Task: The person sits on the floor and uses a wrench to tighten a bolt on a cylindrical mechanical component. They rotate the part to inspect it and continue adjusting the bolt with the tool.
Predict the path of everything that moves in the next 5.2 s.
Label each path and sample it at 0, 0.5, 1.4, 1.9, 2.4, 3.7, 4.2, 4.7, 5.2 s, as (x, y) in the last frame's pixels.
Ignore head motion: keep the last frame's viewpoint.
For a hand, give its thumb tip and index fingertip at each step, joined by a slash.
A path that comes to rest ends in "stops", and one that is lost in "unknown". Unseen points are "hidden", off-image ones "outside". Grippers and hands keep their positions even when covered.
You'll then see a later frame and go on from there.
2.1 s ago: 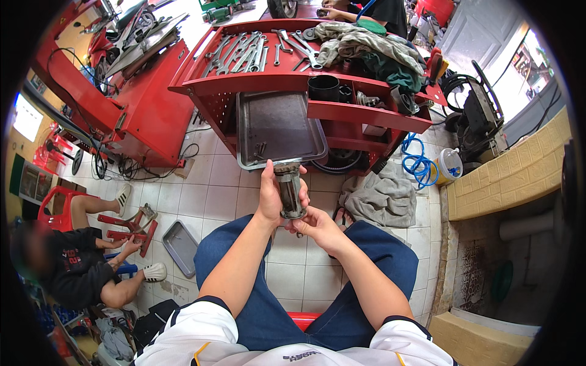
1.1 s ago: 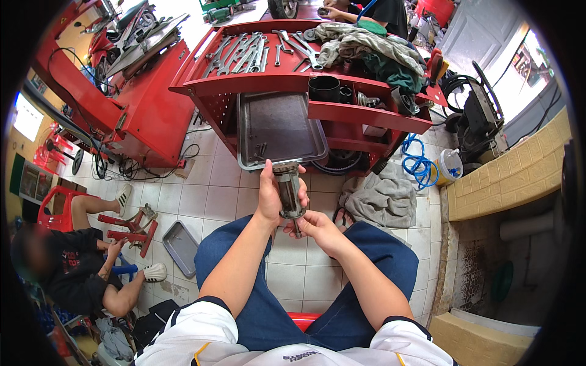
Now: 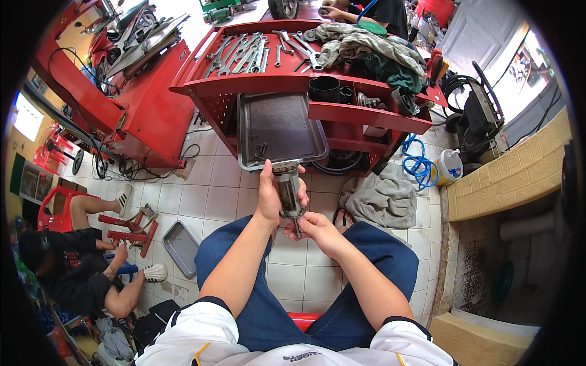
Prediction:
cylindrical metal puller housing: (288, 190) (289, 191) (287, 190) (288, 189) (291, 187) (286, 187) (286, 188) (284, 187) (278, 184)
left hand: (263, 159)/(301, 171) (264, 160)/(302, 171) (262, 159)/(300, 170) (263, 158)/(301, 169) (266, 158)/(304, 170) (260, 158)/(299, 167) (261, 158)/(299, 168) (256, 160)/(295, 166) (246, 162)/(284, 162)

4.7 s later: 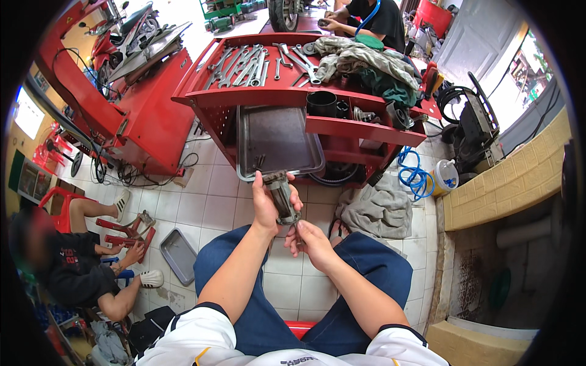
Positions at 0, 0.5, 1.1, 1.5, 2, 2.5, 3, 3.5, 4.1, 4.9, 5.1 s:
cylindrical metal puller housing: (281, 198) (275, 195) (275, 194) (276, 194) (275, 194) (268, 193) (247, 183) (244, 176) (220, 172) (222, 173) (227, 174)
long threaded bolt: (298, 236) (296, 229) (302, 226) (298, 228) (299, 227) (294, 225) (287, 206) (302, 168) (280, 158) hidden hidden
left hand: (254, 171)/(292, 178) (245, 173)/(281, 174) (245, 173)/(282, 174) (246, 172)/(282, 174) (245, 173)/(281, 174) (236, 171)/(273, 169) (219, 178)/(244, 167) (213, 174)/(238, 162) (193, 175)/(215, 159) (196, 175)/(219, 158) (200, 173)/(223, 159)
right hand: (295, 225)/(290, 232) (300, 221)/(290, 230) (298, 221)/(293, 232) (299, 219)/(292, 231) (303, 217)/(292, 229) (293, 225)/(294, 226) (307, 220)/(305, 225) (312, 182)/(312, 185) (291, 156)/(295, 152) (275, 158)/(268, 155) (273, 156)/(267, 154)

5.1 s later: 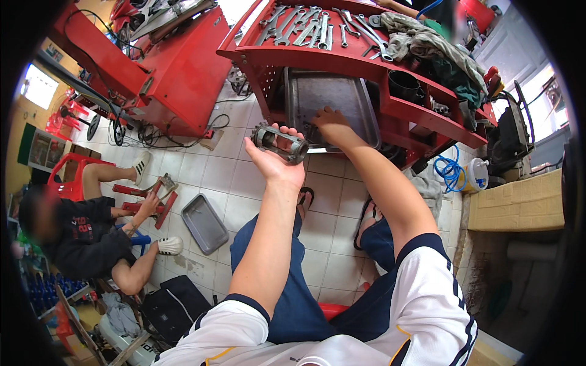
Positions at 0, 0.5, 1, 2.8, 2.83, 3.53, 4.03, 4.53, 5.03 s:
cylindrical metal puller housing: (279, 144) (304, 142) (328, 152) (346, 172) stops
short silver hex bolt: hidden hidden (371, 152) (377, 195) (377, 196) (373, 201) (380, 200) (374, 198) (374, 201)
left hand: (246, 140)/(276, 126) (272, 121)/(312, 119) (311, 129)/(341, 129) (337, 149)/(351, 163) (337, 149)/(351, 163) (344, 151)/(350, 162) stops
right hand: (322, 127)/(315, 124) (327, 132)/(326, 131) (372, 156)/(373, 152) (375, 193)/(377, 186) (375, 194)/(377, 186) (373, 190)/(370, 207) (376, 192)/(374, 186) (367, 201)/(371, 195) (370, 198)/(372, 199)

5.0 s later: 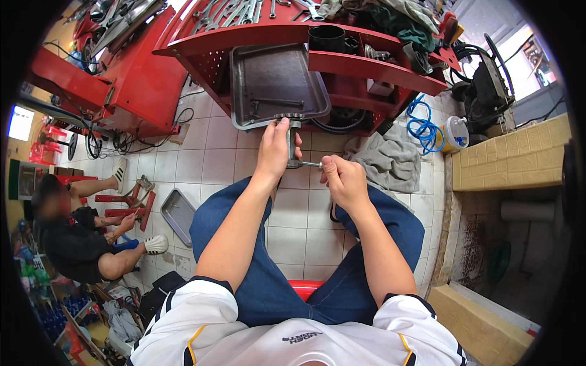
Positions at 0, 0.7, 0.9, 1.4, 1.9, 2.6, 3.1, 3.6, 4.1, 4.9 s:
cylindrical metal puller housing: (292, 142) (292, 143) (295, 143) (296, 143) (302, 148) (303, 148) (326, 142) (317, 159) (275, 133) (309, 146)
short silver hex bolt: (312, 165) (311, 164) (312, 165) (313, 165) (326, 167) (331, 155) (352, 128) (302, 126) (248, 111) (282, 124)
short silver hex bolt: (255, 108) (255, 108) (255, 108) (255, 108) (255, 108) (255, 108) (255, 108) (255, 108) (262, 100) (333, 137)
left hand: (282, 118)/(294, 129) (284, 119)/(295, 130) (286, 119)/(296, 130) (288, 119)/(298, 132) (305, 124)/(305, 136) (300, 124)/(311, 136) (298, 129)/(305, 131) (303, 123)/(336, 134) (245, 108)/(281, 105) (298, 128)/(312, 118)
right hand: (317, 164)/(322, 165) (317, 164)/(324, 167) (318, 164)/(324, 164) (317, 162)/(322, 163) (330, 152)/(329, 153) (336, 146)/(342, 134) (326, 155)/(351, 122) (350, 97)/(339, 96) (259, 103)/(262, 97) (341, 141)/(344, 133)

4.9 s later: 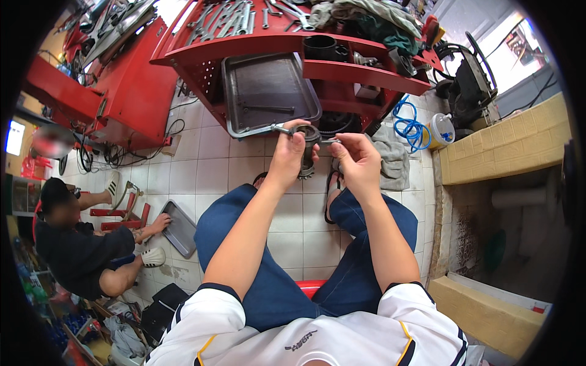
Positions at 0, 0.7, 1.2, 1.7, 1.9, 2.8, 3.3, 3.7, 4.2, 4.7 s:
cylindrical metal puller housing: (307, 150) (301, 149) (313, 155) (307, 150) (303, 148) (305, 149) (305, 158) (309, 166) (292, 170) (281, 158)
short silver hex bolt: (281, 130) (274, 137) (287, 149) (280, 143) (277, 141) (279, 139) (280, 136) (275, 138) (269, 141) (252, 132)
short silver hex bolt: (329, 141) (326, 146) (341, 157) (330, 151) (332, 149) (330, 148) (326, 144) (325, 143) (318, 146) (303, 135)
small dark screw: hidden hidden hidden hidden hidden hidden hidden hidden (273, 121) (311, 105)
left hand: (297, 133)/(308, 124) (300, 145)/(299, 126) (324, 168)/(309, 137) (314, 155)/(304, 132) (309, 155)/(302, 130) (307, 151)/(304, 130) (292, 133)/(308, 142) (290, 131)/(325, 156) (268, 129)/(309, 164) (243, 129)/(297, 147)
right hand: (336, 144)/(339, 137) (334, 149)/(334, 144) (352, 141)/(344, 166) (337, 147)/(333, 155) (340, 145)/(334, 144) (340, 144)/(337, 150) (338, 143)/(335, 146) (362, 130)/(348, 146) (277, 121)/(271, 114) (313, 109)/(315, 104)

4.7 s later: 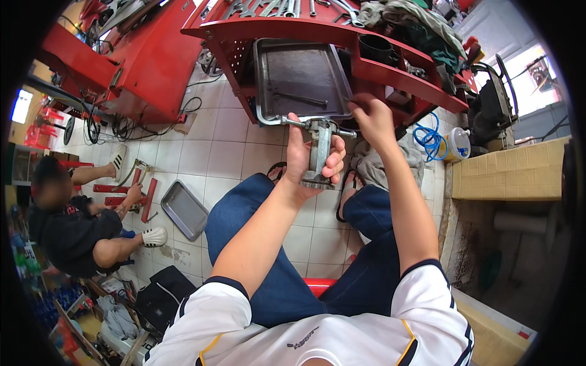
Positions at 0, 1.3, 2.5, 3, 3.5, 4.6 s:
cylindrical metal puller housing: (320, 154) (346, 166) (331, 138) stops
short silver hex bolt: (292, 122) (350, 134) (304, 122) (308, 123) (310, 121) (315, 120)
short silver hex bolt: (346, 134) (348, 167) (358, 146) (360, 149) (358, 147) (354, 145)
small dark screw: (349, 102) (364, 148) hidden hidden hidden hidden
left hand: (281, 116)/(339, 145) (344, 149)/(357, 159) (345, 146)/(331, 129) (347, 145)/(335, 132) (351, 141)/(331, 131) (344, 134)/(331, 135)
right hand: (351, 106)/(352, 101) (367, 152)/(369, 148) (372, 145)/(357, 156) (372, 145)/(361, 144) (370, 144)/(355, 147) (361, 148)/(352, 153)

